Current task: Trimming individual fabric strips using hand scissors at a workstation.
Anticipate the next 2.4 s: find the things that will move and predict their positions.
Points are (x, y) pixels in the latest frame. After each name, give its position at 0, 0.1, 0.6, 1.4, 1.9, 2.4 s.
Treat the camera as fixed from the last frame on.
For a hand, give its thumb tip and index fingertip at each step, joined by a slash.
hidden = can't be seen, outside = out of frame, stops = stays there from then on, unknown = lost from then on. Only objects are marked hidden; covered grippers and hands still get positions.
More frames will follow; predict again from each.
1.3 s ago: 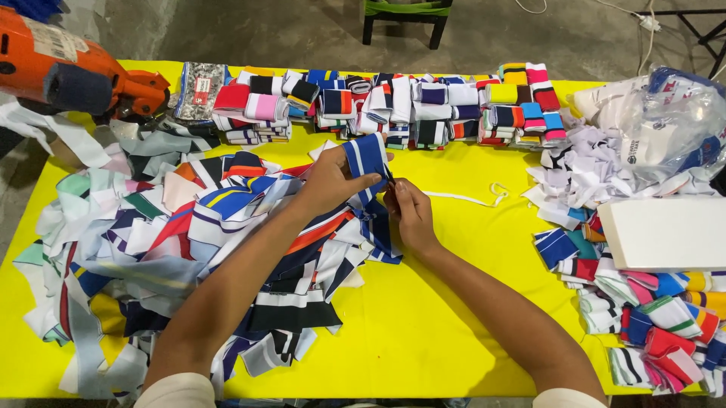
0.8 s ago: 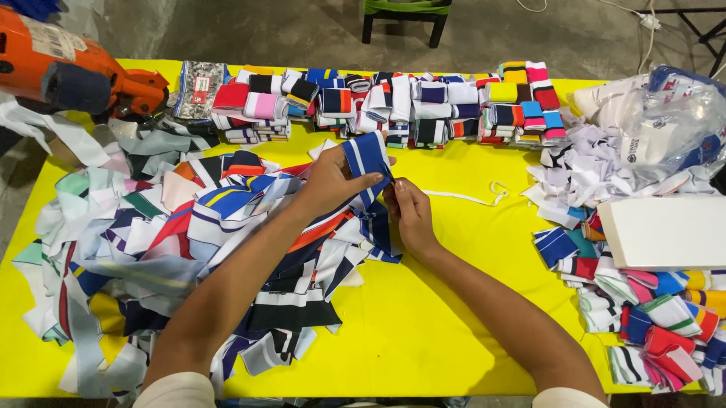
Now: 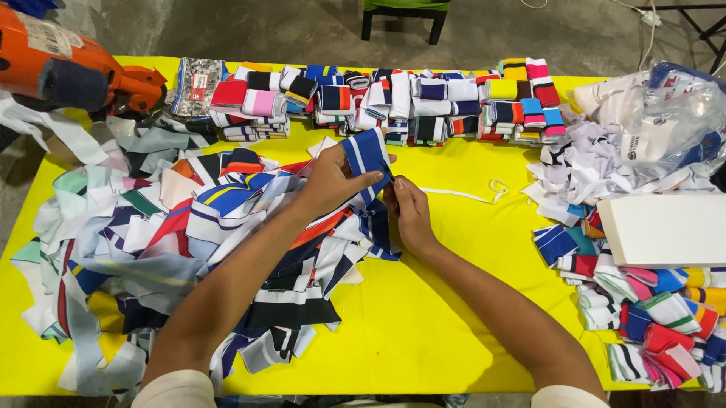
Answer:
left hand: (377, 172)/(362, 143) (377, 172)/(362, 142) (377, 172)/(360, 143) (382, 177)/(367, 146) (385, 184)/(375, 148) (387, 184)/(371, 150)
right hand: (399, 182)/(380, 198) (398, 181)/(380, 197) (399, 181)/(381, 198) (400, 181)/(384, 198) (402, 180)/(386, 198) (401, 179)/(384, 183)

